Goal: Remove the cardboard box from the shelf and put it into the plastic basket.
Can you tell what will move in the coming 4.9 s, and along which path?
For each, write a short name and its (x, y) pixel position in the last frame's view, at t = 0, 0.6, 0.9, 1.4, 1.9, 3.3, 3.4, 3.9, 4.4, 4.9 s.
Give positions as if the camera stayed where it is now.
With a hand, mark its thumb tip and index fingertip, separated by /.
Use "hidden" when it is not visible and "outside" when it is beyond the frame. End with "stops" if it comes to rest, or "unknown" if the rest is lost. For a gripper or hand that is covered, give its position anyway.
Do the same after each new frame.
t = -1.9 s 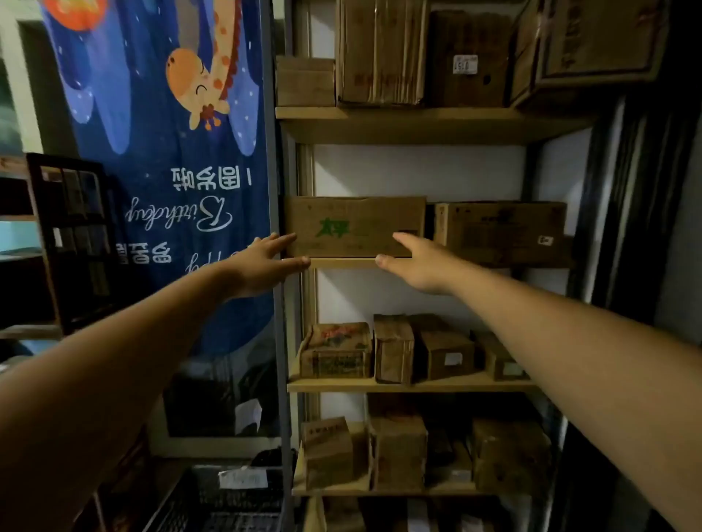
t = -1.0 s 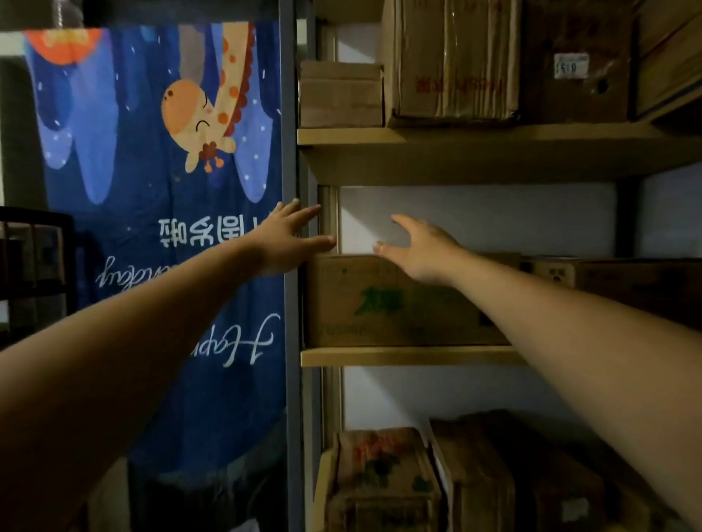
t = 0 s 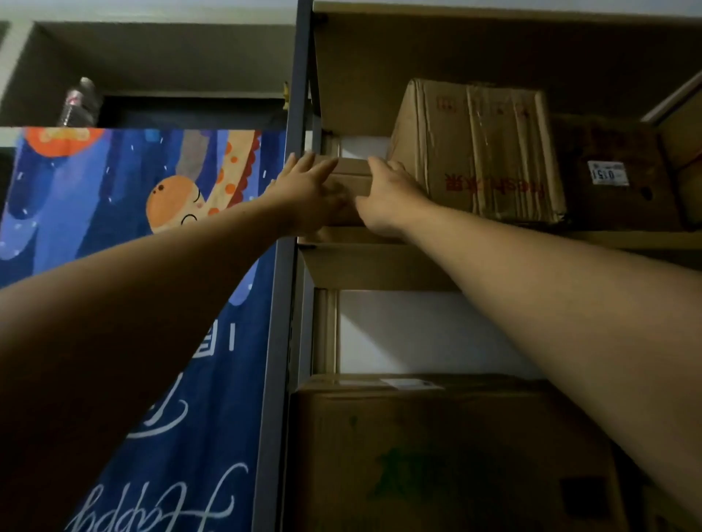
small plain cardboard box: (349, 192) (340, 188) (345, 184) (351, 164) (357, 125) (410, 240) (410, 227) (399, 112) (363, 97) (363, 165)
left hand: (345, 191)/(333, 149) (337, 183)/(331, 138) (338, 185)/(330, 126) (336, 164)/(329, 119) (322, 149)/(292, 123) (360, 396)/(310, 317) (358, 381)/(304, 305) (329, 183)/(296, 98) (305, 123)/(292, 58) (331, 179)/(318, 136)
right hand: (357, 197)/(369, 149) (355, 186)/(361, 146) (358, 182)/(366, 137) (369, 157)/(370, 137) (395, 155)/(409, 132) (455, 395)/(503, 282) (451, 382)/(503, 274) (440, 179)/(481, 97) (399, 129)/(414, 79) (364, 198)/(385, 145)

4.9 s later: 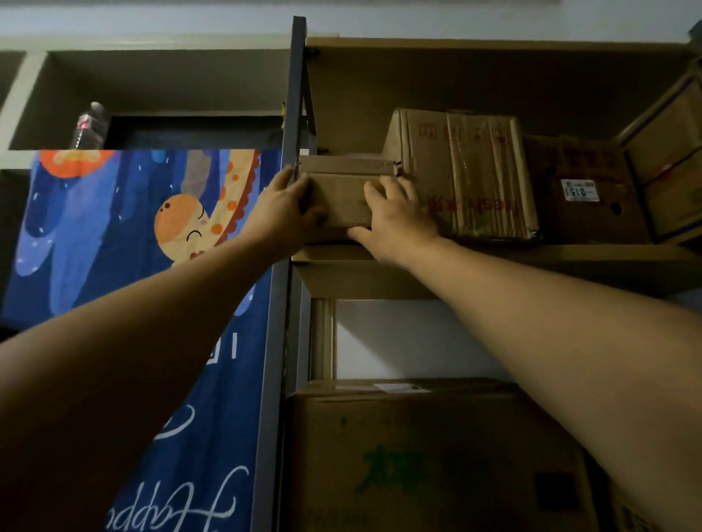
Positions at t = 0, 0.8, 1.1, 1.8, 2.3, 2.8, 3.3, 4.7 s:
small plain cardboard box: (346, 197) (364, 205) stops
cardboard fruit box with red lettering: (461, 176) (461, 176) (462, 176) (486, 145) (506, 104) (526, 67) outside outside
left hand: (321, 206)/(309, 167) (404, 229)/(387, 180) (434, 218)/(408, 200) (450, 169)/(413, 141) (465, 128)/(437, 114) (478, 72)/(443, 56) (520, 23)/outside outside
right hand: (350, 223)/(369, 175) (446, 214)/(469, 177) (483, 225)/(522, 190) (529, 179)/(580, 147) (572, 127)/(629, 89) (609, 62)/(683, 47) (672, 1)/outside outside

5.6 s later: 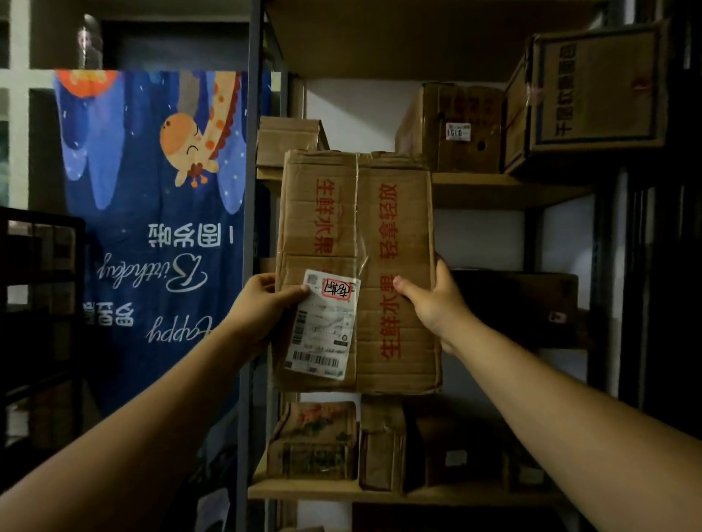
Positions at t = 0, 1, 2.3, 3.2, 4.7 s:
cardboard fruit box with red lettering: (356, 272) (355, 263) (327, 233) (327, 253) (152, 378)
left hand: (310, 289)/(301, 282) (259, 284)/(260, 267) (271, 250)/(228, 240) (280, 260)/(262, 247) (62, 473)/(37, 389)
right hand: (393, 276)/(415, 255) (407, 240)/(474, 223) (393, 273)/(414, 285) (367, 285)/(385, 269) (205, 452)/(258, 386)

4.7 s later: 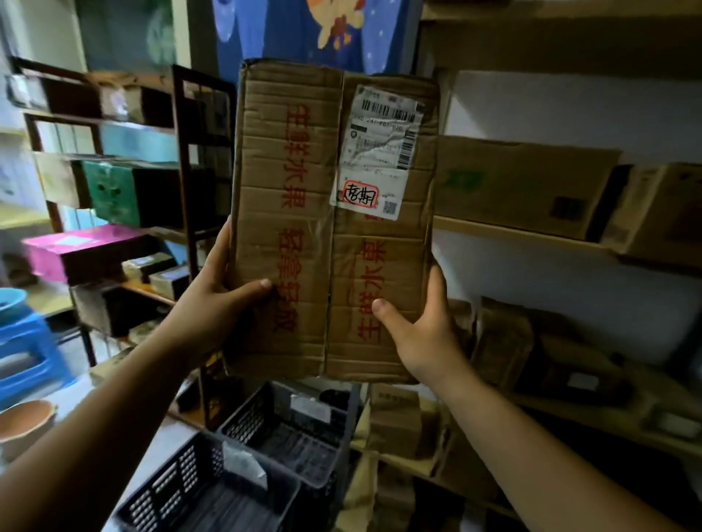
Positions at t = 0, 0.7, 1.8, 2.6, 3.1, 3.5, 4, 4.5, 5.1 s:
cardboard fruit box with red lettering: (331, 222) (235, 280) (257, 337) (263, 398) (263, 390) (267, 389) (267, 396) (270, 397) (269, 421)
left hand: (269, 283)/(244, 212) (194, 301)/(181, 274) (235, 347)/(232, 333) (247, 400)/(244, 396) (243, 391)/(243, 377) (239, 381)/(243, 370) (240, 377)/(237, 362) (244, 384)/(239, 371) (251, 417)/(254, 396)
right hand: (374, 298)/(420, 253) (251, 317)/(292, 298) (261, 355)/(287, 346) (271, 408)/(293, 401) (270, 404)/(293, 397) (278, 395)/(304, 391) (302, 398)/(318, 401) (297, 409)/(312, 410) (291, 433)/(306, 428)

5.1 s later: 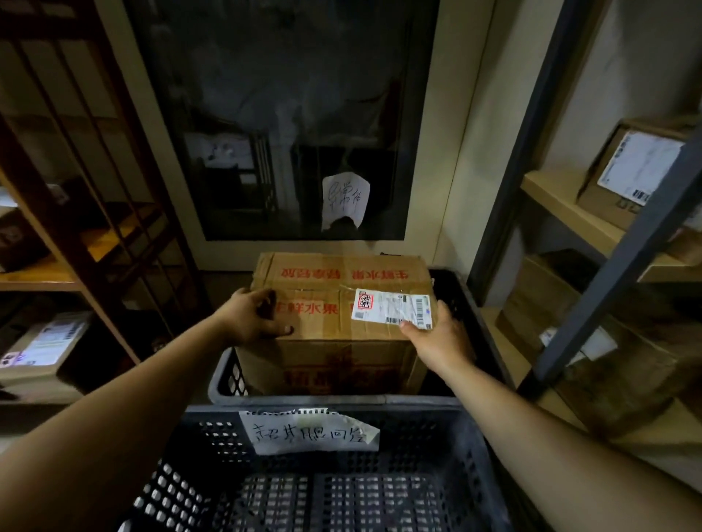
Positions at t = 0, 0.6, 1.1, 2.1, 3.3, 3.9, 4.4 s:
cardboard fruit box with red lettering: (338, 318) (338, 334) (328, 329) (328, 324) (328, 324) hidden hidden
left hand: (291, 325)/(268, 286) (295, 363)/(293, 325) (290, 344)/(293, 314) unknown
right hand: (401, 321)/(423, 302) (386, 350)/(400, 328) (377, 338)/(394, 315) outside unknown

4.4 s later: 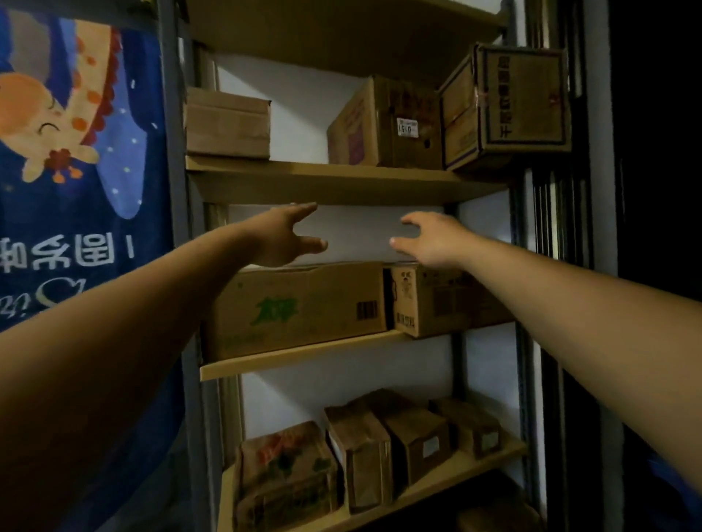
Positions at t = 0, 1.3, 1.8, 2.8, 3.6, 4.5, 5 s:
dark cardboard box with holes and 0151 sticker: (387, 125) (412, 130) (397, 123) (393, 96) (452, 48) (508, 173) (498, 245)
left hand: (328, 240)/(318, 195) (399, 157)/(384, 138) (381, 143)/(362, 129) (372, 125)/(340, 102) (407, 106)/(356, 60) (467, 229)/(405, 184) (465, 239)/(401, 203)
right hand: (387, 236)/(401, 212) (412, 154)/(419, 135) (407, 148)/(403, 130) (414, 133)/(443, 104) (470, 125)/(504, 85) (527, 233)/(523, 204) (520, 238)/(514, 206)

